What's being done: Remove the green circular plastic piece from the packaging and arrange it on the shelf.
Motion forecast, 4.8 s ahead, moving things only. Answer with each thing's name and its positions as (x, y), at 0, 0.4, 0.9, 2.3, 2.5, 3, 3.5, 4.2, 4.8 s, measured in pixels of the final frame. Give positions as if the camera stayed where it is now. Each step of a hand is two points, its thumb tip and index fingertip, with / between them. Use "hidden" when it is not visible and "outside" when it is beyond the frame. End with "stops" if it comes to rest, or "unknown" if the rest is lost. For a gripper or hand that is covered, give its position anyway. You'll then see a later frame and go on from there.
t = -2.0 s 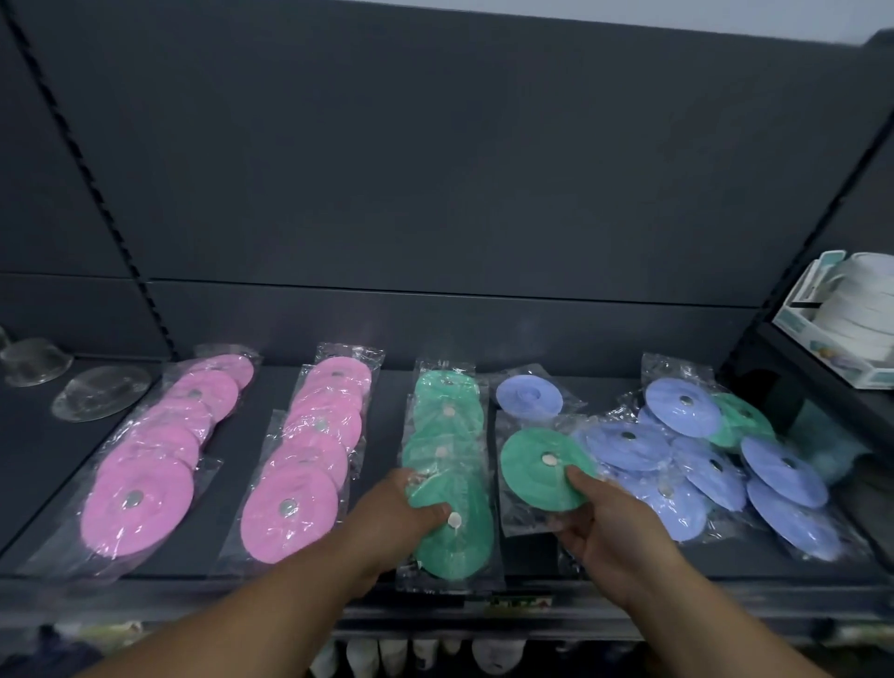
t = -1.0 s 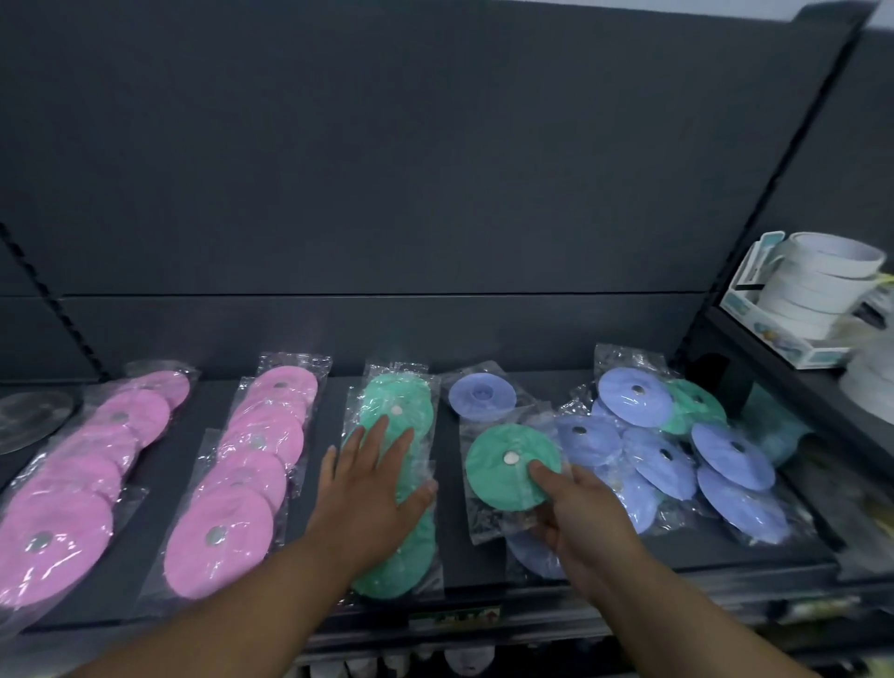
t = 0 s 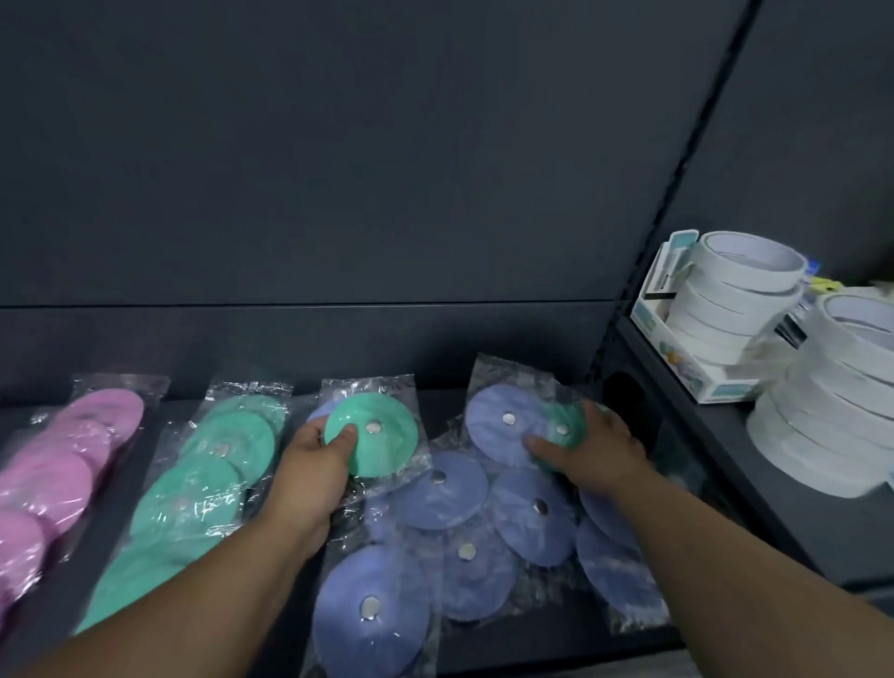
green disc in clear bag: (372, 433) (402, 421) (383, 396) (315, 372) (295, 364) (294, 358) (368, 397) (363, 404) (365, 404)
green disc in clear bag: (562, 426) (538, 425) (542, 408) (334, 426) (309, 423) (303, 417) (357, 445) (371, 450) (346, 446)
blue disc in clear bag: (327, 412) (327, 412) (327, 412) (327, 412) (327, 412) (371, 374) (445, 362) (460, 379) (525, 406)
blue disc in clear bag: (507, 424) (507, 424) (484, 393) (505, 403) (505, 403) (505, 403) hidden hidden hidden
left hand: (352, 422)/(357, 417) (387, 412)/(391, 408) (372, 386)/(377, 385) (320, 372)/(319, 373) (307, 379)/(292, 364) (303, 372)/(286, 356) (366, 407)/(324, 373) (386, 420)/(379, 389) (463, 397)/(462, 389)
right hand: (519, 433)/(579, 401) (507, 433)/(542, 397) (522, 383)/(539, 364) (372, 417)/(370, 413) (391, 388)/(401, 381) (371, 384)/(395, 384) (456, 376)/(461, 371) (462, 392)/(477, 401) (531, 402)/(555, 390)

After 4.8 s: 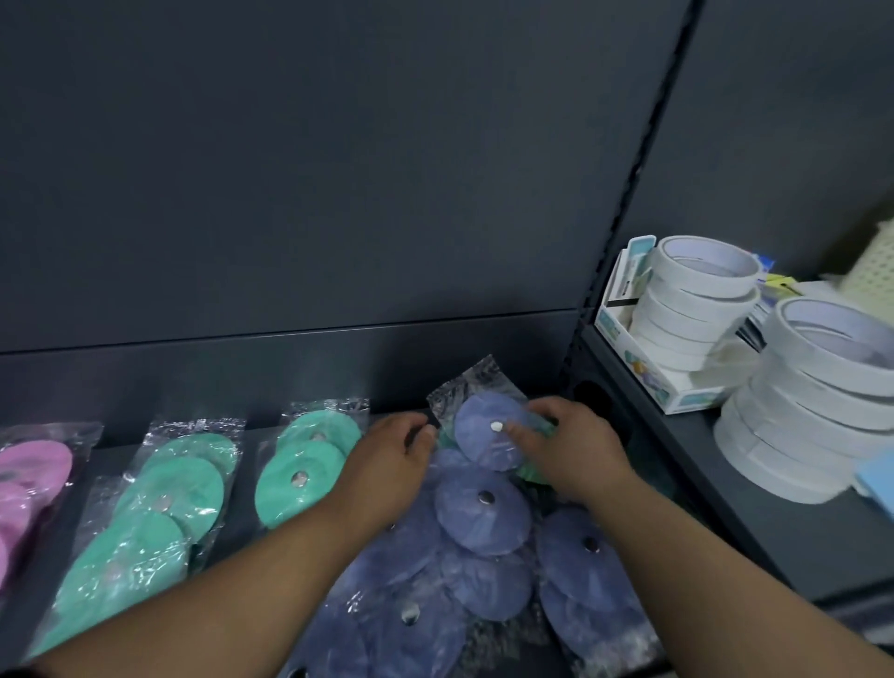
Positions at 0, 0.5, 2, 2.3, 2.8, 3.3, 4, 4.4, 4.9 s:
green disc in clear bag: hidden (467, 432) (265, 392) (253, 409) (256, 415) (224, 394) (199, 421) (164, 440) (153, 404)
blue disc in clear bag: (492, 429) (511, 409) (326, 408) (316, 426) (318, 433) (285, 380) (262, 408) (227, 427) (220, 383)
blue disc in clear bag: (395, 540) (395, 540) (395, 540) (395, 540) (381, 536) (430, 397) (444, 439) (444, 439) hidden
blue discs in clear bags: (304, 674) (304, 674) (304, 674) (304, 674) (304, 674) (304, 674) (301, 669) (290, 620) (412, 383)
left hand: (427, 423)/(426, 413) (460, 422)/(453, 432) (288, 386)/(271, 386) (275, 401)/(261, 402) (280, 405)/(262, 413) (250, 374)/(235, 384) (224, 403)/(214, 405) (189, 421)/(176, 423) (188, 384)/(183, 375)
right hand: (497, 423)/(523, 406) (502, 423)/(533, 402) (449, 444)/(494, 391) (383, 566)/(393, 486) (400, 572)/(389, 501) (473, 407)/(449, 377) outside/(331, 502) (282, 620)/(302, 544) (430, 384)/(432, 405)

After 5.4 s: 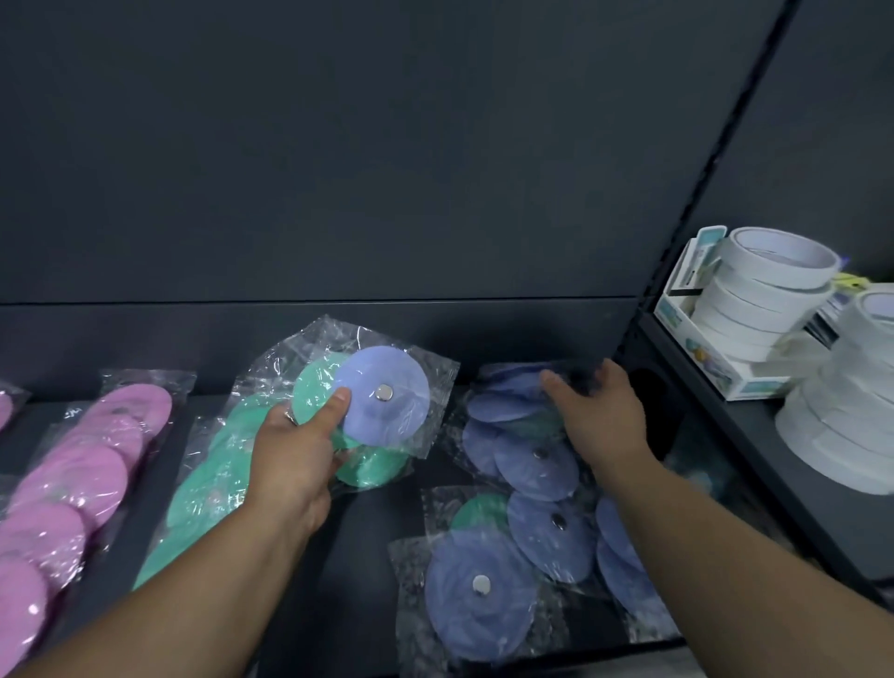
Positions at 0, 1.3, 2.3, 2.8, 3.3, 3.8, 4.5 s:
green disc in clear bag: (327, 391) (268, 416) (355, 506) (376, 522) (372, 538) stops
green disc in clear bag: (481, 514) (482, 510) (599, 549) (504, 542) (427, 451) (417, 437) (335, 446)
green disc in clear bag: (544, 419) (544, 419) (544, 419) (544, 419) (544, 419) (544, 419) (559, 378)
blue disc in clear bag: (381, 396) (334, 446) (516, 488) stops
left hand: (344, 384)/(331, 389) (297, 433)/(279, 410) (353, 473)/(334, 472) (362, 476)/(366, 456) (419, 422)/(415, 406) (399, 411)/(397, 409) (321, 413)/(316, 407)
right hand: (540, 373)/(584, 363) (461, 460)/(463, 464) (547, 449)/(583, 461) (479, 399)/(481, 421) (526, 363)/(520, 369) (521, 404)/(552, 412) (573, 370)/(576, 379)

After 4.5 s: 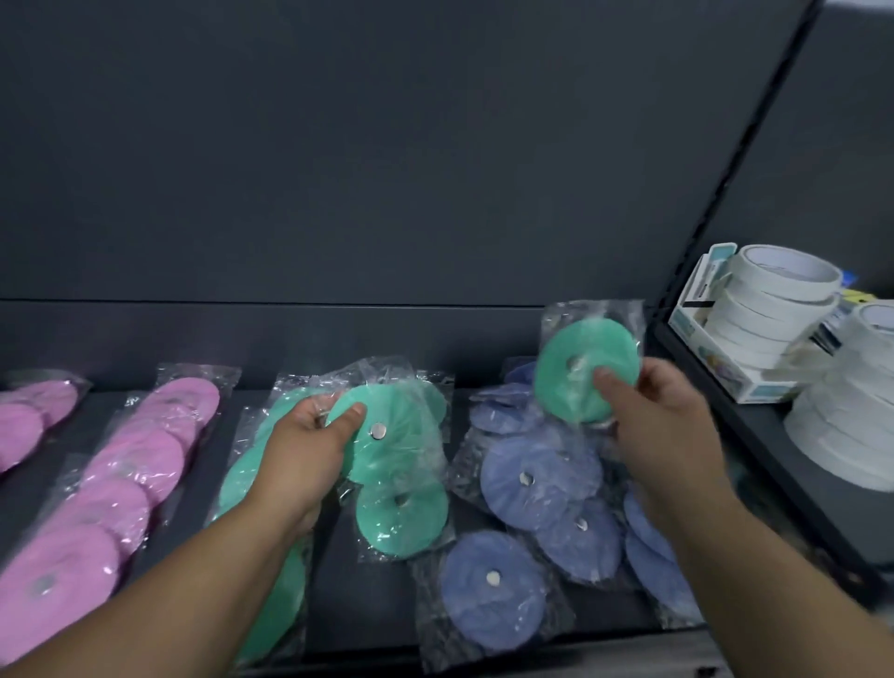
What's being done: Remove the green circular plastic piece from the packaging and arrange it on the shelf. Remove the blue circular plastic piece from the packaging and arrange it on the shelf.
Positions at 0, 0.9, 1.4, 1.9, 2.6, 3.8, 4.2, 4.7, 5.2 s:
green disc in clear bag: (379, 432) (390, 501) (415, 497) (415, 497) (415, 497) hidden hidden hidden hidden
green disc in clear bag: (587, 369) (476, 532) (412, 576) (416, 561) (413, 581) stops
blue disc in clear bag: (648, 524) (648, 524) (648, 524) (648, 524) (648, 524) (648, 524) (670, 485) (662, 474) (605, 421)
left hand: (364, 403)/(358, 399) (397, 509)/(376, 474) (391, 498)/(364, 451) (422, 530)/(369, 451) (413, 437)/(366, 387) (511, 421)/(506, 367) (503, 407)/(520, 386) (510, 452)/(531, 431) (564, 514)/(545, 485)
right hand: (596, 367)/(598, 376) (494, 536)/(478, 536) (431, 581)/(447, 574) (429, 583)/(441, 503) (416, 444)/(420, 394) (583, 446)/(623, 405) (600, 513)/(635, 457) (640, 490)/(613, 453) (582, 428)/(576, 420)

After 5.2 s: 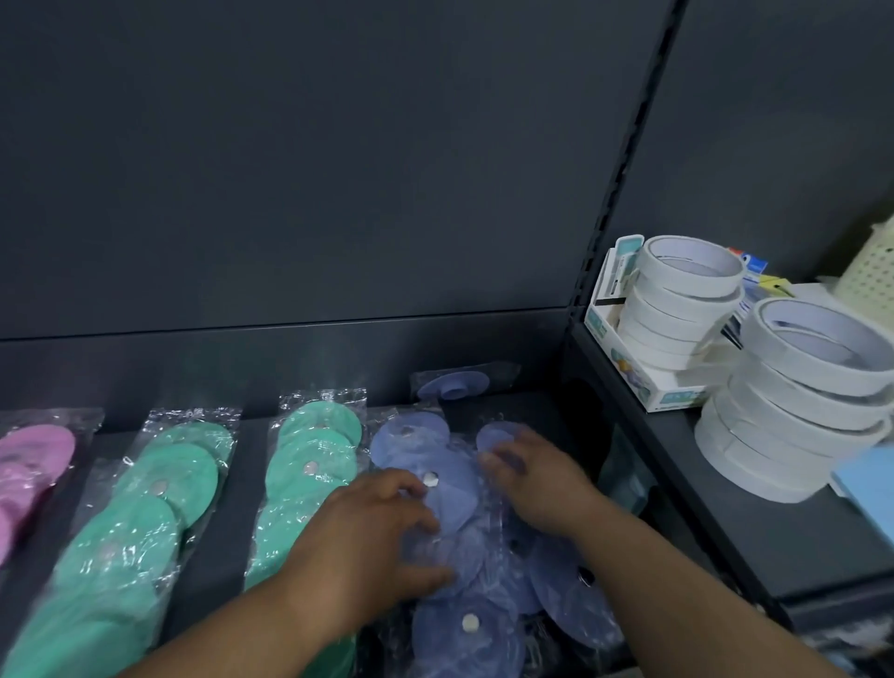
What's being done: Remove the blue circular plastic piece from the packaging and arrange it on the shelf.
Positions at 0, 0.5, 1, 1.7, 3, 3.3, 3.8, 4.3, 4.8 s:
blue disc in clear bag: (504, 446) (513, 454) (517, 420) (527, 426) (550, 454) (540, 453) stops
blue disc in clear bag: (576, 589) (576, 589) (576, 589) (576, 589) (576, 589) (589, 586) (600, 581) (586, 551) (614, 557)
left hand: (451, 566)/(442, 524) (475, 515)/(464, 438) (447, 412)/(442, 361) (494, 446)/(517, 452) (520, 412)/(533, 396) (493, 465)/(462, 408) (474, 549)/(454, 454) (536, 504)/(507, 474) (627, 604)/(591, 558)
right hand: (493, 448)/(491, 436) (498, 454)/(551, 412) (525, 414)/(548, 404) (549, 431)/(522, 435) (547, 490)/(559, 456) (536, 547)/(576, 463) (604, 584)/(569, 569) (599, 564)/(562, 529) (594, 540)/(613, 500)

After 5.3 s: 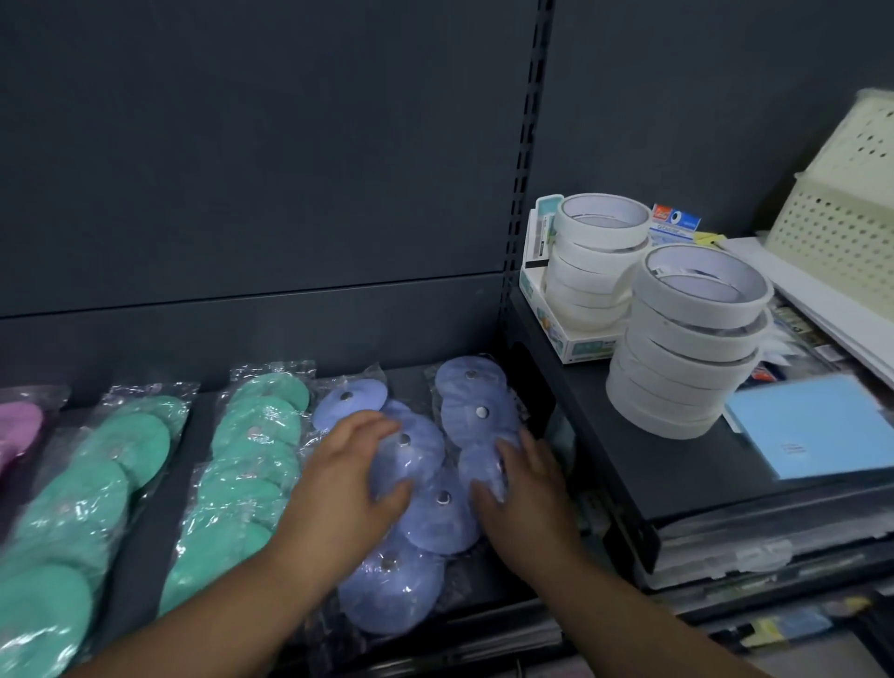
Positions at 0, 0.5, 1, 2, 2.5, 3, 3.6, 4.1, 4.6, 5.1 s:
blue disc in clear bag: (486, 472) (485, 470) (492, 465) (505, 456) stops
blue disc in clear bag: (377, 482) (363, 469) (501, 509) (511, 518) (505, 513) hidden hidden hidden hidden hidden
blue disc in clear bag: hidden (326, 515) (326, 515) (370, 507) (331, 496) (317, 493) (495, 556) (514, 549) (518, 526) (514, 499)
left hand: (422, 480)/(402, 415) (338, 463)/(353, 408) (477, 565)/(498, 468) (429, 556)/(385, 437) (352, 480)/(368, 456) (358, 477)/(429, 431) (492, 512)/(490, 446) (452, 517)/(470, 443) (468, 400)/(472, 376) (506, 430)/(494, 405)
right hand: (467, 478)/(488, 438) (474, 467)/(479, 444) (535, 500)/(514, 504) (493, 544)/(497, 452) (460, 559)/(483, 458) (410, 419)/(368, 451) (537, 554)/(566, 515) (459, 596)/(511, 468) (471, 580)/(517, 462) (470, 549)/(519, 462)

